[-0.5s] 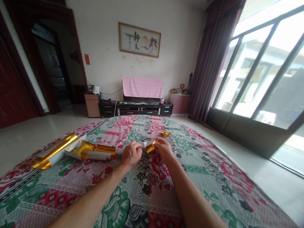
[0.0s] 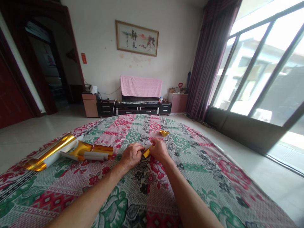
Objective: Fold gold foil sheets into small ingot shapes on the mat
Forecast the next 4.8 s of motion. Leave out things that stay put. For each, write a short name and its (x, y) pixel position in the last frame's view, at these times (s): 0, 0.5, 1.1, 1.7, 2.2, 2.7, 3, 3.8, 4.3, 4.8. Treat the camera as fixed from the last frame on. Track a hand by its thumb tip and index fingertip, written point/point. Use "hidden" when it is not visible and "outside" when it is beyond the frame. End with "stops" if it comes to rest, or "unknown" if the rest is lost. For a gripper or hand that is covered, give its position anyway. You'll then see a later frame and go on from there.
small gold foil sheet: (147, 152) (147, 152) (144, 157) (143, 162) (141, 162) (142, 160) (141, 158) (141, 159) stops
left hand: (139, 151)/(145, 150) (144, 152)/(146, 154) (141, 154)/(144, 158) (141, 158)/(144, 159) (139, 159)/(143, 157) (138, 162)/(143, 162) (139, 159)/(142, 161) (134, 159)/(141, 162) (137, 158)/(143, 160) (139, 159)/(142, 160)
right hand: (153, 148)/(151, 142) (153, 148)/(150, 143) (150, 154)/(147, 152) (147, 160)/(141, 158) (147, 162)/(141, 161) (147, 165)/(141, 163) (143, 163)/(140, 163) (147, 165)/(141, 162) (145, 162)/(141, 161) (147, 160)/(143, 160)

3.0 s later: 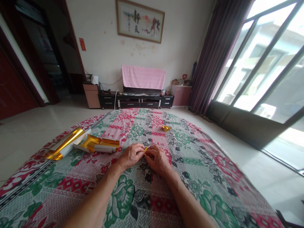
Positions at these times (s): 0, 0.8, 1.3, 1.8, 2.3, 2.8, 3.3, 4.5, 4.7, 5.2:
right hand: (147, 157)/(145, 156) (151, 158)/(145, 156) (149, 156)/(146, 154) (151, 154)/(147, 154) (148, 160)/(144, 158) (146, 156)/(144, 158) (149, 154)/(147, 157) (150, 152)/(146, 154) stops

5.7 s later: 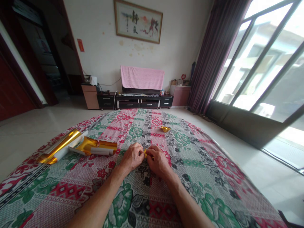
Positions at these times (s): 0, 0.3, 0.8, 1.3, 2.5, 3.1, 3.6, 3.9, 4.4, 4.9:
right hand: (150, 156)/(145, 156) (149, 156)/(145, 156) (150, 156)/(145, 154) (149, 157)/(145, 157) (149, 157)/(145, 157) (149, 156)/(145, 155) (149, 156)/(145, 156) (149, 157)/(145, 156) (153, 153)/(147, 151) (156, 152)/(151, 148)

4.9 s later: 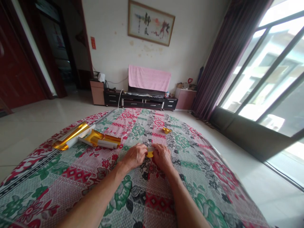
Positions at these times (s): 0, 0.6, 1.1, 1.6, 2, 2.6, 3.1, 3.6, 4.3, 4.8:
right hand: (156, 151)/(152, 147) (155, 153)/(149, 146) (154, 155)/(147, 148) (152, 155)/(146, 151) (150, 153)/(145, 152) (150, 159)/(145, 151) (150, 158)/(145, 152) (148, 159)/(146, 158) (150, 154)/(148, 156) (150, 152)/(149, 155)

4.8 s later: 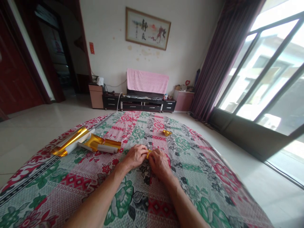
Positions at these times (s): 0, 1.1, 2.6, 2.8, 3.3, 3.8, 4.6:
right hand: (151, 156)/(150, 159) (151, 155)/(150, 158) (154, 158)/(151, 160) stops

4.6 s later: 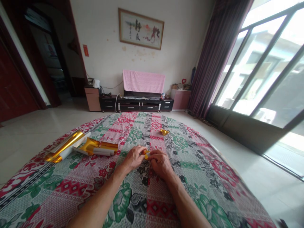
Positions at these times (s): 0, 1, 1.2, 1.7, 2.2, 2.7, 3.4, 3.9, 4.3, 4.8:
left hand: (143, 155)/(148, 150) (142, 155)/(148, 150) (142, 155)/(149, 148) (144, 157)/(146, 158) (146, 159)/(146, 159) (142, 156)/(145, 157) (141, 156)/(145, 157) (139, 158)/(144, 157) (143, 158)/(145, 157) (141, 157)/(144, 155)
right hand: (153, 159)/(147, 159) (153, 160)/(146, 159) (151, 156)/(146, 152) (150, 158)/(145, 155) (151, 156)/(146, 156) (152, 157)/(146, 156) (151, 158)/(144, 152) (151, 158)/(144, 154) stops

